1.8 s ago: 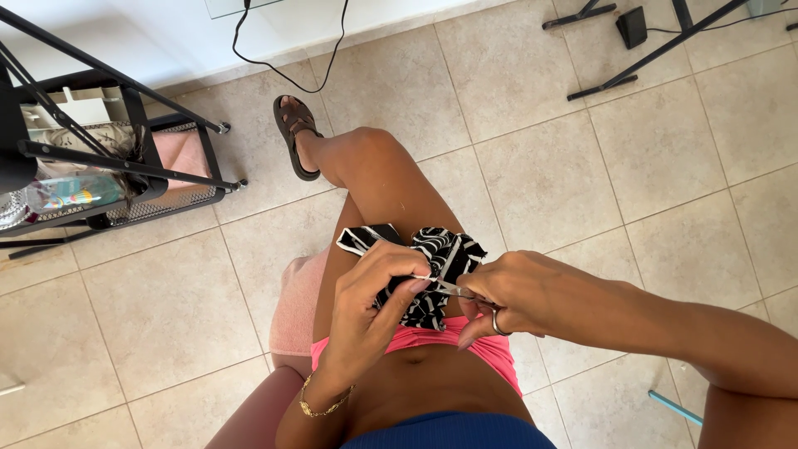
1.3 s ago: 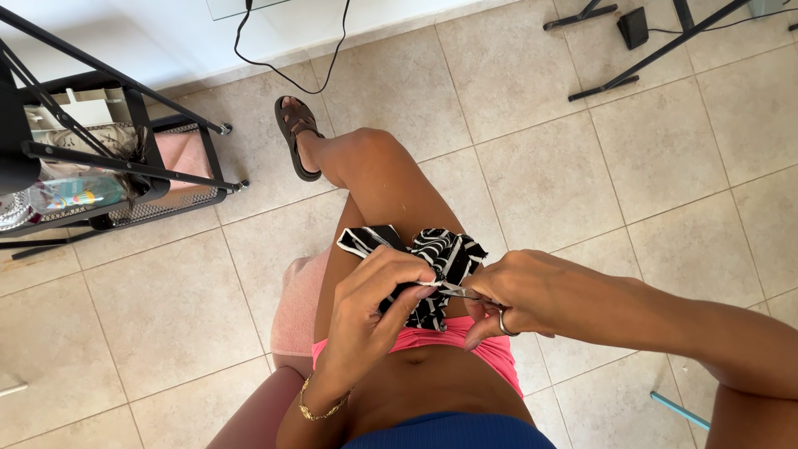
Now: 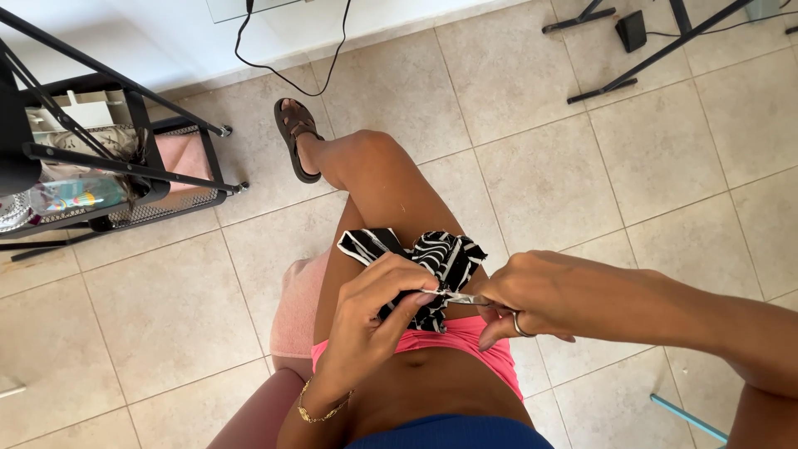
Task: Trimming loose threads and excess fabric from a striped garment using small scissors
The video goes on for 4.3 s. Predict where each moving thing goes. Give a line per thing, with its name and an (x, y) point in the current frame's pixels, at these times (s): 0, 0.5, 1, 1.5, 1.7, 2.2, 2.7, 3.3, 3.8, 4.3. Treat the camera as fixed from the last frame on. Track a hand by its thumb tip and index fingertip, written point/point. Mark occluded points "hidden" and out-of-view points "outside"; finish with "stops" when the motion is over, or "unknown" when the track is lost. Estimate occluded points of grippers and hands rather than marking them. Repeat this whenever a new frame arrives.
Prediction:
small metal scissors: (476, 299) (476, 299) (484, 306) (496, 311) (494, 307) (481, 251) (491, 295) (521, 277) (498, 243) (455, 279)
left hand: (427, 288)/(437, 291) (431, 291)/(438, 291) (434, 300)/(442, 299) (432, 302)/(440, 307) (434, 300)/(441, 303) (438, 303)/(438, 300) (418, 290)/(416, 293) (413, 290)/(409, 278) (417, 263)/(430, 264) (412, 239)/(432, 261)
right hand: (481, 348)/(515, 331) (480, 347)/(515, 332) (490, 365)/(506, 344) (498, 378)/(496, 340) (491, 365)/(492, 334) (464, 291)/(416, 254) (452, 274)/(450, 276) (483, 256)/(488, 275) (453, 253)/(459, 238) (451, 297)/(443, 321)

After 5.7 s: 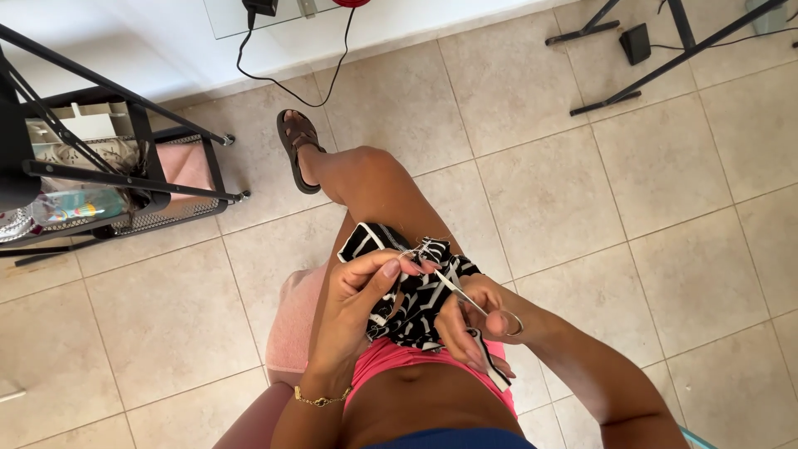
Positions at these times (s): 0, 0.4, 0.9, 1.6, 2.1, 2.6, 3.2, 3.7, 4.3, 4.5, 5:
black and white striped garment: (414, 289) (413, 290) (413, 294) (411, 296) (410, 304) (418, 299) (405, 297) (403, 280) (430, 266) (435, 251) (454, 276)
small metal scissors: (469, 299) (473, 297) (479, 302) (494, 268) (497, 271) (517, 258) (515, 277) (512, 245) (494, 216) (505, 220) (582, 235)
left hand: (398, 262)/(419, 275) (404, 263)/(425, 269) (404, 266)/(425, 272) (406, 277)/(427, 276) (405, 287)/(426, 285) (401, 276)/(426, 276) (384, 245)/(412, 237) (374, 222)/(393, 213) (433, 252)/(414, 229) (449, 278)/(440, 257) (418, 326)/(416, 329)
right hand: (498, 325)/(472, 354) (497, 325)/(473, 351) (495, 336)/(484, 349) (446, 268)/(438, 260) (446, 268)/(439, 263) (482, 247)/(484, 259) (507, 273)/(510, 255) (483, 249)/(490, 236) (453, 209)/(465, 202) (460, 204)/(480, 194) (532, 222)/(554, 182)

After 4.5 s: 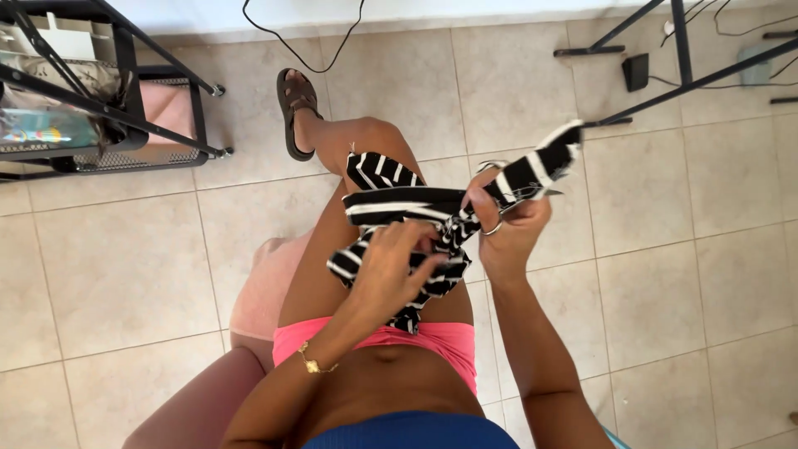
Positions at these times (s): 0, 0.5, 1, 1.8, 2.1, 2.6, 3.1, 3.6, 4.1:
black and white striped garment: (434, 231) (461, 252) (394, 284) (388, 243) (391, 237) (390, 230) (387, 230) (388, 236) (388, 245)
small metal scissors: (511, 208) (594, 230) (488, 224) (439, 212) (429, 197) (432, 177) (444, 196) (452, 228) (453, 250)
left hand: (442, 261)/(437, 238) (419, 297)/(414, 300) (350, 266)/(351, 259) (384, 215)/(370, 212) (400, 176)/(390, 182) (403, 166)/(400, 167) (408, 194)/(403, 181) (400, 205)/(407, 197) (392, 210)/(386, 205)
right hand: (469, 186)/(490, 179) (549, 209)/(574, 175) (457, 216)/(475, 199) (414, 203)/(418, 195) (399, 191)/(423, 161) (399, 175)/(409, 140) (411, 191)/(418, 185) (419, 208)/(425, 221) (421, 222)/(423, 235)

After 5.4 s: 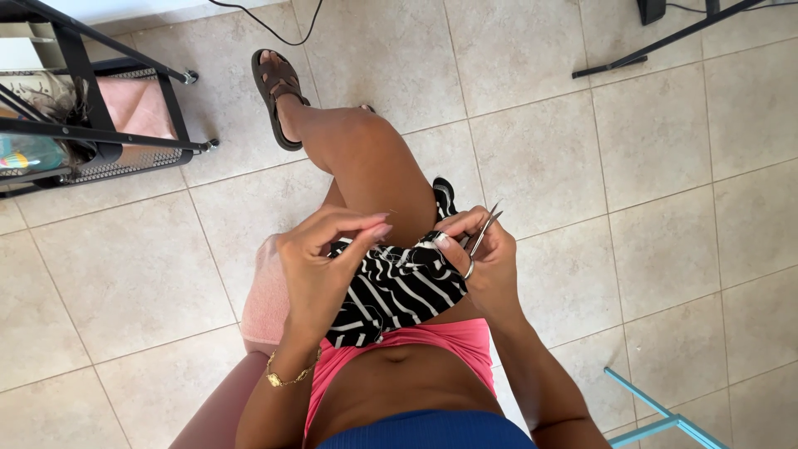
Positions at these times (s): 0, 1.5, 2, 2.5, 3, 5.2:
black and white striped garment: (393, 284) (387, 260) (387, 263) (390, 261) (379, 256) (387, 254)
small metal scissors: (481, 237) (427, 209) (419, 204) (463, 178) (458, 184) hidden
left hand: (389, 226)/(383, 217) (386, 169)/(389, 157) (386, 180)/(375, 180) (379, 229)/(360, 218) (341, 224)/(340, 219) (333, 223)/(318, 222)
right hand: (438, 237)/(450, 235) (402, 187)/(403, 175) (392, 200)/(414, 161) (434, 172)/(450, 155) (430, 165)/(439, 157) unknown

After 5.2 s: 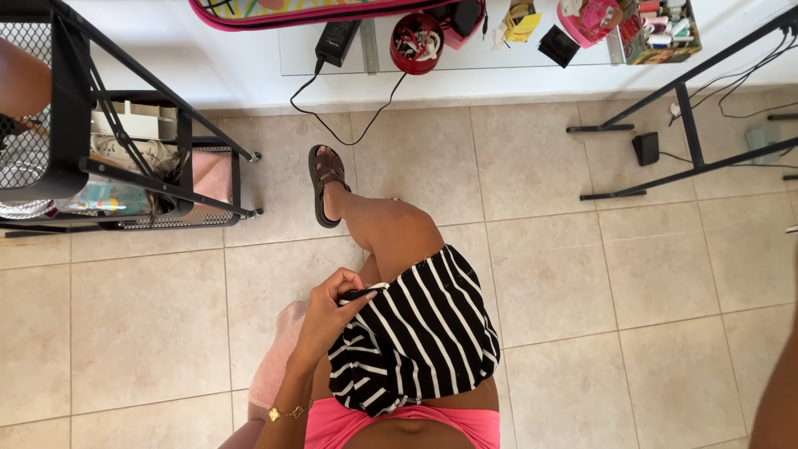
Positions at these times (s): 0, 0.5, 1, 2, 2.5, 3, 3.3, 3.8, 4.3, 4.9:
black and white striped garment: (415, 332) (415, 334) (412, 329) (428, 328) (425, 327) (430, 322) (427, 324) (415, 335) (427, 348) (413, 351)
small metal scissors: hidden hidden hidden (475, 295) (478, 295) (555, 248) (479, 254) (512, 354) (529, 387) (514, 399)
left hand: (373, 297)/(360, 293) (382, 298)/(378, 284) (390, 291)/(385, 304) (425, 293)/(413, 314) (413, 300)/(403, 320) (409, 298)/(404, 318) (399, 292)/(395, 292) (442, 368)/(448, 361) (427, 325)/(412, 345) (476, 377)/(468, 376)

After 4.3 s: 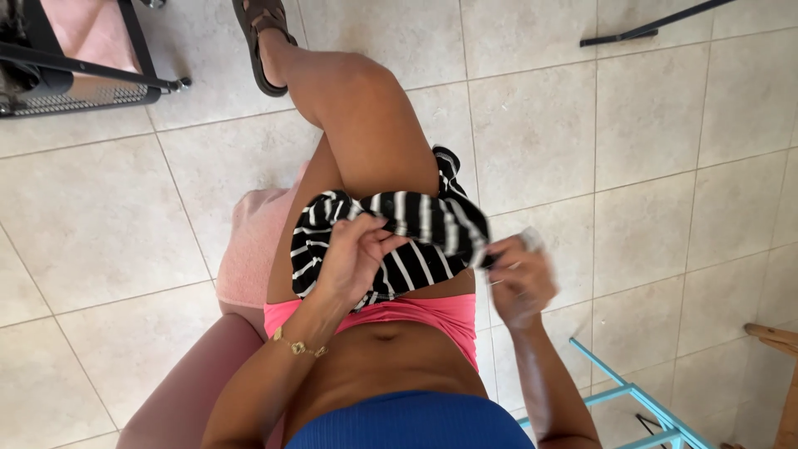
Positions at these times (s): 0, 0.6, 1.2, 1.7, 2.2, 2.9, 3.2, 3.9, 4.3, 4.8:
black and white striped garment: (393, 239) (374, 249) (406, 257) (387, 254) (421, 258) (418, 247) (388, 241) (384, 256) stops
small metal scissors: (509, 272) (492, 288) (563, 265) (545, 258) (609, 249) (624, 165) (478, 175) (440, 254) (458, 261) (443, 265)
left hand: (392, 214)/(374, 238) (450, 279)/(440, 276) (434, 255)/(425, 233) (464, 263)/(457, 250) (428, 251)/(426, 233) (353, 270)/(351, 256) (349, 233)/(357, 222) (364, 230)/(373, 246) (367, 228)/(361, 277) (378, 262)/(362, 295)
right hand: (479, 270)/(486, 284) (458, 260)/(456, 255) (497, 246)/(500, 242) (496, 230)/(505, 246) (557, 227)/(565, 226) (605, 131)/(622, 132) (444, 160)/(452, 141) (403, 260)/(407, 247) (407, 237)/(414, 220) (388, 252)/(390, 250)

